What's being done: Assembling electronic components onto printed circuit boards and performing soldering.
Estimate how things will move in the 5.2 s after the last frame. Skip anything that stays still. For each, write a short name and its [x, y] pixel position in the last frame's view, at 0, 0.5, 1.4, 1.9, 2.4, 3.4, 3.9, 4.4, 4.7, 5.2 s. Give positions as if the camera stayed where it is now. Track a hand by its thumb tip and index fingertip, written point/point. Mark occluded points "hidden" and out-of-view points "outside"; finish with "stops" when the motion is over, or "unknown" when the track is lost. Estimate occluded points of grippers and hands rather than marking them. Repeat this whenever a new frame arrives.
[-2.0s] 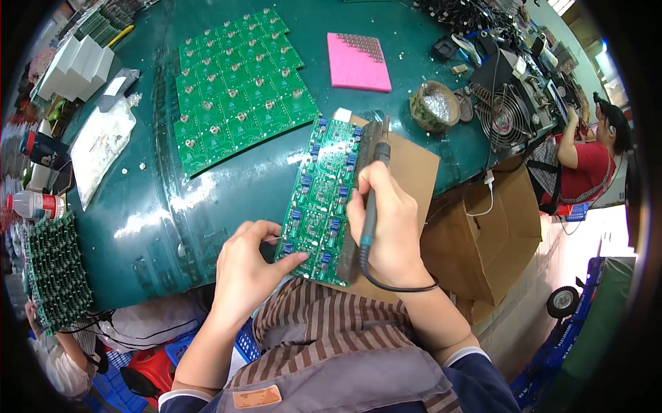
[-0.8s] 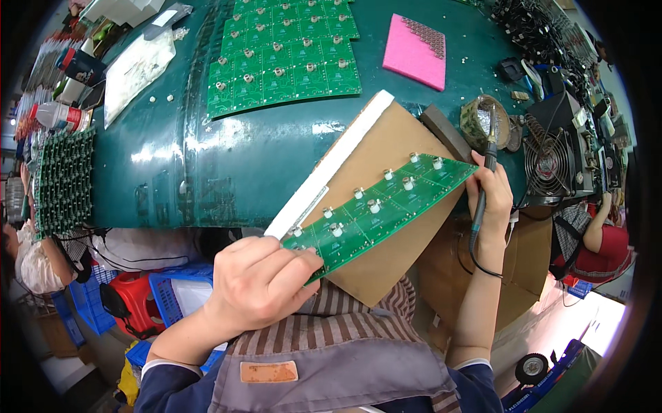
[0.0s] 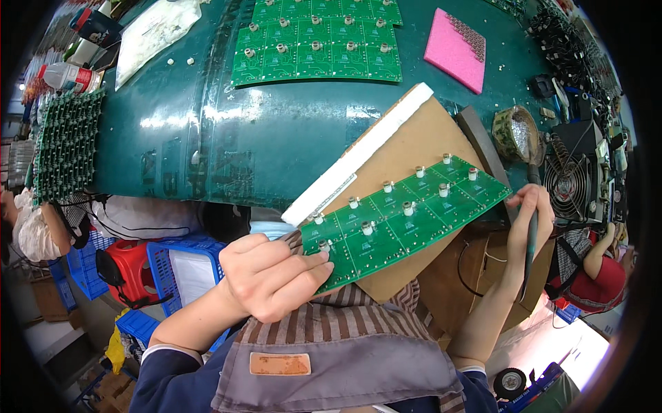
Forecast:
green circuit board panel: [403, 220] [402, 212] [39, 146] [49, 146] stops
green circuit board panel: [317, 57] [317, 57] [317, 57] [317, 57] [317, 57] [317, 57] [315, 107] [338, 110] [351, 113] [324, 128]
brown cardboard sheet with white strip: [388, 181] [388, 181] [407, 193] [425, 191] [382, 61] [318, 29] [321, 42] [339, 49] [361, 163] [323, 186]
soldering iron: [534, 201] [524, 192] [510, 196] [502, 198] [563, 31] [435, 52] [439, 72] [491, 112] [479, 122] [427, 138]
left hand: [317, 273]/[318, 263] [325, 262]/[320, 249] [25, 185]/[28, 189] [34, 187]/[30, 201] [283, 141]/[268, 84] [258, 47]/[245, 48] [258, 68]/[239, 72] [242, 102]/[242, 78] [253, 127]/[258, 115] [218, 213]/[236, 150]
right hand: [529, 187]/[519, 194] [508, 186]/[515, 191] [481, 205]/[502, 189] [485, 205]/[489, 186] [451, 39]/[547, 37] [410, 48]/[424, 37] [416, 79]/[429, 68] [438, 112]/[463, 85] [457, 129]/[466, 113] [415, 201]/[421, 163]

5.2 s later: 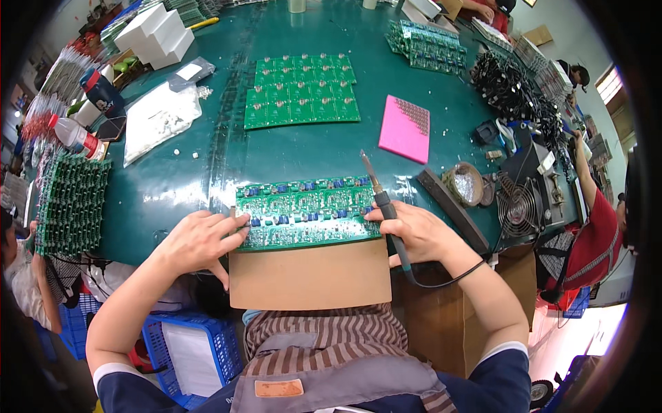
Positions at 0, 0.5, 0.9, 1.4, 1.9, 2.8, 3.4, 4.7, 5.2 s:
dark gray metal bar: [453, 210] [444, 202] [448, 203] [332, 218] [297, 229] [304, 229] stops
soldering iron: [386, 210] [475, 210] [480, 229] [413, 214] [363, 218] [291, 296] [287, 295] [287, 293] [454, 262]
thin solder wire: hidden hidden hidden hidden [222, 253] [254, 253] hidden [244, 248] [244, 266]
left hand: [227, 284]/[240, 234] [235, 286]/[245, 233] [212, 260]/[223, 229] [204, 242]/[209, 243] [209, 254]/[212, 245] [245, 259]/[241, 251] [246, 260]/[246, 250] [238, 258]/[235, 250] [239, 271]/[239, 268]
right hand: [385, 259]/[383, 229] [445, 223]/[458, 218] [467, 222]/[476, 225] [382, 224]/[400, 225] [339, 228]/[351, 226] [292, 297]/[289, 283] [292, 298]/[284, 283] [286, 299]/[290, 284] [451, 267]/[463, 259]

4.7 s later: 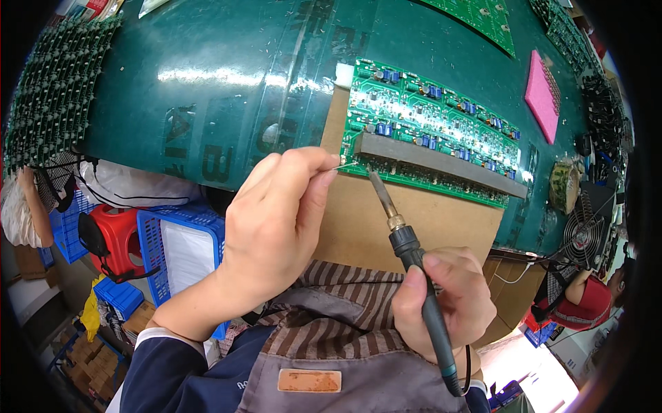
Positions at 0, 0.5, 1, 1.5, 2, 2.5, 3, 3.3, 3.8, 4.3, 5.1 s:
soldering iron: [413, 266] [548, 270] [541, 261] [459, 266] [452, 275] [432, 275] [482, 271] [477, 268] [473, 273] [486, 282] [500, 271]
thin solder wire: [344, 166] [335, 196] [370, 190] [402, 185] [406, 188] [423, 195] [439, 201] [402, 202] [327, 204] [325, 209] [356, 218]
left hand: [327, 179]/[329, 167] [323, 202]/[328, 199] [378, 202]/[395, 189] [375, 193]/[389, 186] [379, 192]/[399, 183] [378, 197]/[393, 187] [412, 212]/[427, 200] [414, 202]/[432, 192] [413, 200]/[428, 194] [415, 205]/[428, 200] [440, 211]/[459, 201]
right hand: [401, 271]/[430, 259] [545, 275]/[554, 271] [540, 274]/[554, 265] [455, 267]/[475, 255] [444, 282]/[467, 271] [424, 281]/[447, 271] [477, 281]/[497, 272] [473, 277]/[493, 266] [465, 284]/[487, 273] [479, 287]/[500, 277] [496, 280]/[513, 269]

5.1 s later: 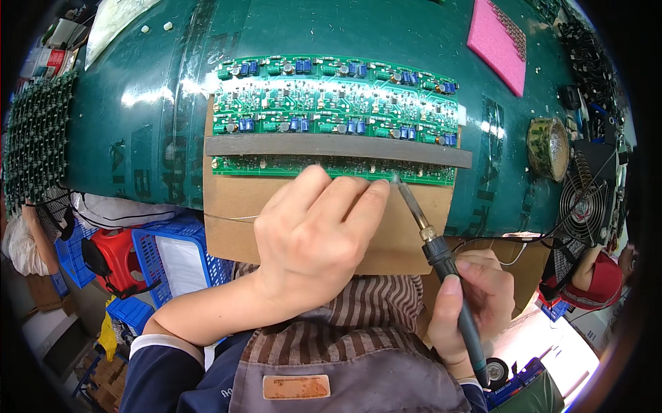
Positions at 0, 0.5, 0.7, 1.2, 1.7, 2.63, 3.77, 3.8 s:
green circuit board panel: [335, 118] [335, 118] [335, 118] [335, 118] [335, 118] [335, 118] [359, 130] [366, 130]
brown cardboard sheet with white strip: [329, 184] [329, 184] [329, 184] [329, 184] [329, 184] [329, 184] [372, 182] [381, 186]
dark gray metal bar: [339, 147] [339, 147] [339, 147] [339, 147] [339, 147] [339, 147] [378, 154] [384, 154]
soldering iron: [446, 268] [434, 273] [433, 273] [547, 230] [488, 265] [466, 268] [528, 210] [529, 209]
thin solder wire: [246, 218] [251, 209] [246, 212] [421, 210] [288, 220] [289, 211] hidden hidden
left hand: [357, 199]/[374, 184] [356, 196]/[375, 179] [355, 195]/[375, 178] [382, 217]/[403, 205] [399, 197]/[410, 193] [399, 194]/[419, 183] [303, 279]/[301, 278] [317, 287]/[313, 285]
right hand: [441, 279]/[465, 264] [425, 281]/[451, 269] [426, 283]/[453, 270] [553, 235]/[561, 233] [483, 272]/[502, 259] [457, 277]/[482, 266] [533, 204]/[532, 195] [536, 205]/[534, 196]

